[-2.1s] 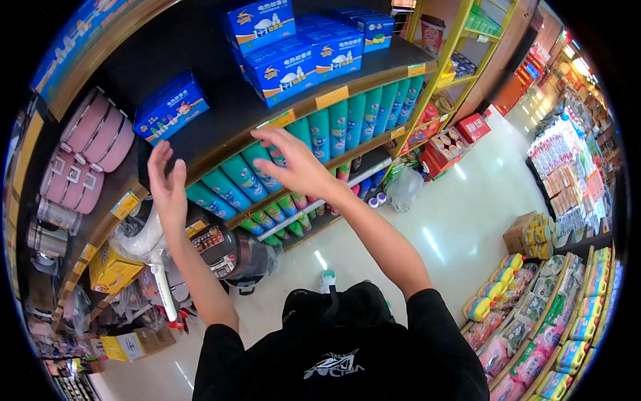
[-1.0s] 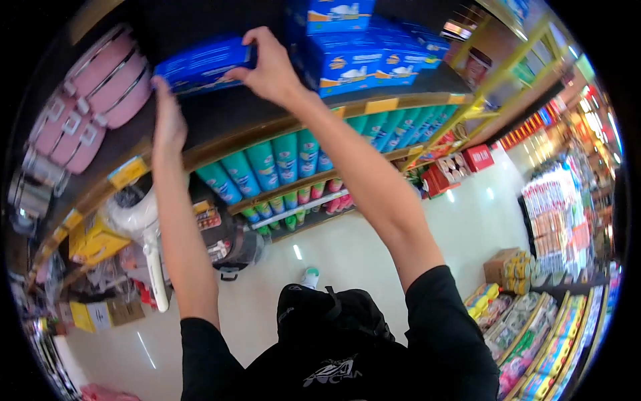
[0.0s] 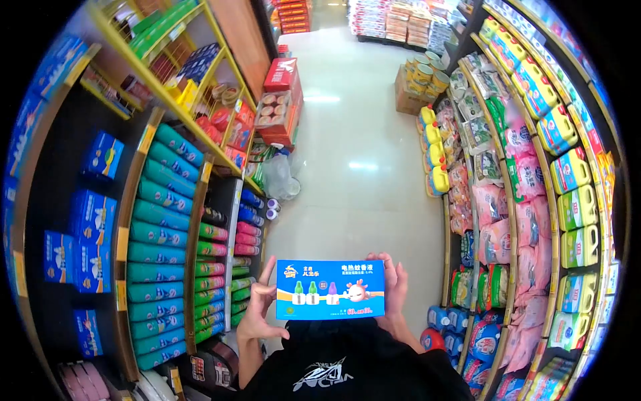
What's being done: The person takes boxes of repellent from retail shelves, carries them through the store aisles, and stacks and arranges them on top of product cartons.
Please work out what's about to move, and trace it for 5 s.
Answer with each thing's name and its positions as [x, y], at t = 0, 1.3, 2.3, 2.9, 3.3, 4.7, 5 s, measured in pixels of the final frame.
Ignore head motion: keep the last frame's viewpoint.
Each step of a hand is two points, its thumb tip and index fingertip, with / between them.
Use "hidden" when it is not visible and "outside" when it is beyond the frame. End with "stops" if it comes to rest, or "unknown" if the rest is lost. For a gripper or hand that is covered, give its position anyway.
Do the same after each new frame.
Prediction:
blue mosquito repellent box: [330, 289] [457, 192] [437, 110] [430, 89] [432, 60] [367, 15] [366, 12]
left hand: [292, 338]/[275, 287] [434, 232]/[399, 179] [427, 136]/[403, 108] [424, 111]/[399, 90] [427, 75]/[402, 61] [356, 19]/[338, 20] [355, 13]/[340, 15]
right hand: [398, 260]/[377, 259] [480, 221]/[475, 181] [468, 122]/[455, 117] [456, 96]/[444, 98] [454, 64]/[442, 70] [387, 17]/[382, 26] [385, 15]/[383, 23]

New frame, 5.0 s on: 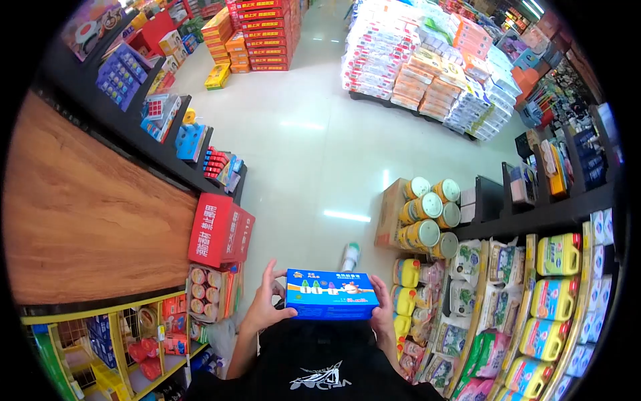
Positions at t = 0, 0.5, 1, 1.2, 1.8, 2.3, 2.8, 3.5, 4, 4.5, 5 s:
blue mosquito repellent box: [332, 294] [390, 206] [413, 174] [402, 157] [317, 100] [282, 92] [290, 58] [308, 35] [300, 27] [281, 16] [267, 17]
left hand: [297, 313]/[272, 260] [365, 217]/[326, 177] [391, 171]/[362, 141] [378, 151]/[352, 127] [288, 98]/[270, 89] [250, 99]/[240, 93] [261, 55]/[251, 58] [286, 29]/[276, 30] [279, 21]/[275, 22] [263, 14]/[261, 14] [250, 18]/[249, 18]
right hand: [376, 310]/[371, 276] [435, 220]/[417, 193] [452, 190]/[434, 177] [441, 172]/[427, 165] [356, 105]/[356, 105] [313, 87]/[317, 88] [320, 57]/[321, 62] [333, 36]/[336, 44] [322, 27]/[325, 37] [300, 12]/[306, 23] [283, 13]/[289, 20]

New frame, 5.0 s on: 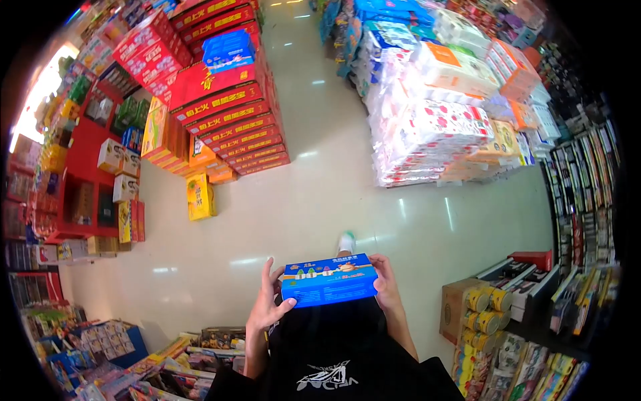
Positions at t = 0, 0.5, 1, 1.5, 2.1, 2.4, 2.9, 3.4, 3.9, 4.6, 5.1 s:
blue mosquito repellent box: [330, 280] [322, 209] [333, 164] [290, 144] [231, 106] [222, 86] [219, 56] [225, 64] stops
left hand: [296, 301]/[268, 261] [290, 235]/[260, 197] [311, 167]/[288, 153] [271, 139]/[249, 128] [205, 127]/[202, 103] [203, 106]/[197, 92] [197, 66]/[189, 68] [204, 68]/[200, 71] stops
right hand: [376, 282]/[371, 256] [373, 202]/[362, 183] [373, 156]/[360, 158] [326, 138]/[312, 145] [256, 107]/[267, 98] [232, 91]/[256, 78] [229, 56]/[250, 49] [246, 56]/[261, 57] [247, 71]/[261, 58] [247, 67]/[260, 53] [247, 65]/[257, 55]

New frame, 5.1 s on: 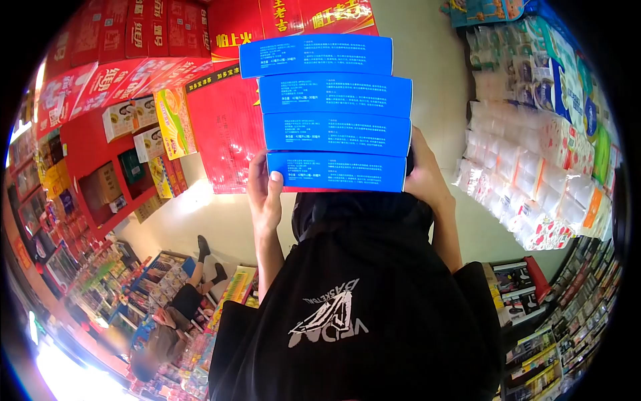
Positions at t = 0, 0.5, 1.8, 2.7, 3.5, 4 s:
left hand: [274, 171]/[271, 148] [275, 168]/[272, 152] [275, 167]/[275, 148] [279, 170]/[274, 149] [271, 180]/[260, 137] [252, 117]/[239, 78]
right hand: [382, 170]/[401, 117] [382, 171]/[401, 115] [384, 171]/[399, 119] [387, 171]/[401, 117] [383, 172]/[409, 100] [382, 173]/[401, 94]

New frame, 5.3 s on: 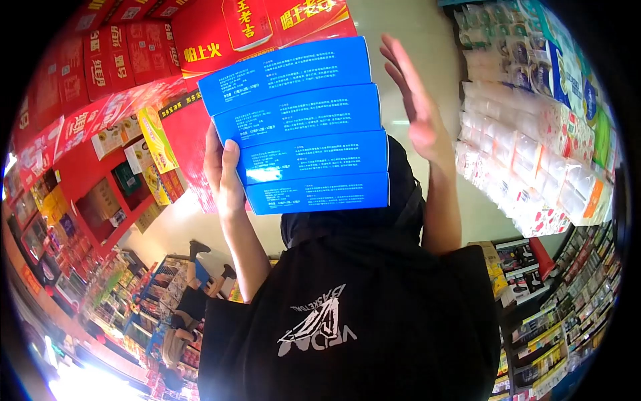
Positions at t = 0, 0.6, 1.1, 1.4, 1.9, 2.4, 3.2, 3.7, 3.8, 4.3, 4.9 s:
left hand: [229, 137]/[221, 114] [231, 137]/[225, 115] [230, 135]/[225, 116] [230, 136]/[226, 116] [231, 136]/[230, 115] [230, 136]/[230, 113] [231, 136]/[225, 114] [230, 135]/[229, 114] [228, 137]/[225, 113] [224, 182]/[236, 143] [227, 186]/[232, 151]
right hand: [430, 141]/[393, 40] [372, 61]/[358, 39] [371, 63]/[365, 34] [370, 66]/[364, 39] [372, 67]/[368, 39] [376, 67]/[374, 37] [414, 148]/[380, 77] [409, 145]/[378, 75] [414, 150]/[387, 76] [424, 192]/[394, 112] [409, 204]/[404, 119]

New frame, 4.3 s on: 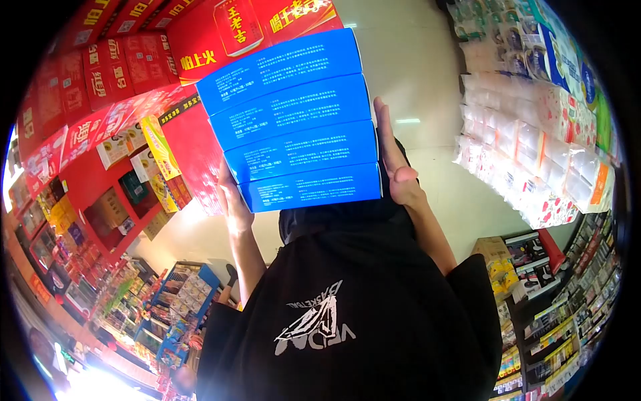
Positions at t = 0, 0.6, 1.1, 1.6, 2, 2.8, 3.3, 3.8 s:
blue mosquito repellent box: [311, 187] [312, 188] [310, 192] [309, 194] [312, 188] [311, 189] [299, 205] [279, 229]
blue mosquito repellent box: [302, 151] [302, 153] [302, 157] [300, 158] [302, 153] [302, 154] [291, 160] [262, 195]
blue mosquito repellent box: [278, 67] [278, 67] [278, 67] [278, 67] [278, 67] [278, 67] [273, 69] [260, 79]
left hand: [219, 181]/[232, 144] [222, 186]/[228, 153] [238, 203]/[247, 176] [242, 198]/[256, 179] [230, 204]/[244, 167] [208, 211]/[232, 156] [194, 213]/[218, 141] [199, 179]/[230, 122]
right hand: [416, 180]/[383, 104] [402, 194]/[395, 109] [361, 179]/[371, 123] unknown

